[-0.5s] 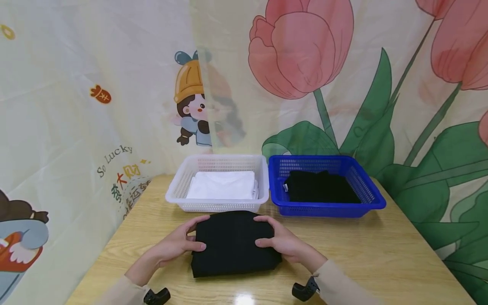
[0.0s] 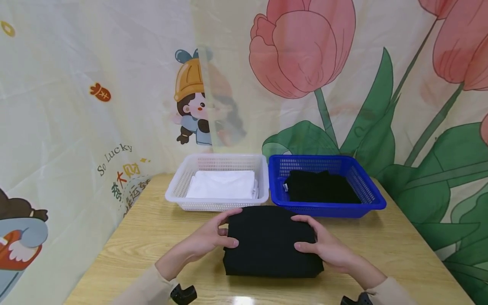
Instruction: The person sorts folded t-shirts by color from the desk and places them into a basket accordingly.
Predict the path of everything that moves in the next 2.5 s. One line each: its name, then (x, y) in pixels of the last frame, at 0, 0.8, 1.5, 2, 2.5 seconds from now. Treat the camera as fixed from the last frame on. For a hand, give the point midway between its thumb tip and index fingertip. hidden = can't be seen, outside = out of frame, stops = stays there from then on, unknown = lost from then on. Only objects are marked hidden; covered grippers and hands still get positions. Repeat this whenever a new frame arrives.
folded black t-shirt: (271, 242) (315, 192) (322, 177) (325, 180) (321, 181)
left hand: (238, 227) (279, 177) (294, 165) (296, 168) (295, 170)
right hand: (292, 231) (335, 182) (339, 167) (340, 172) (337, 175)

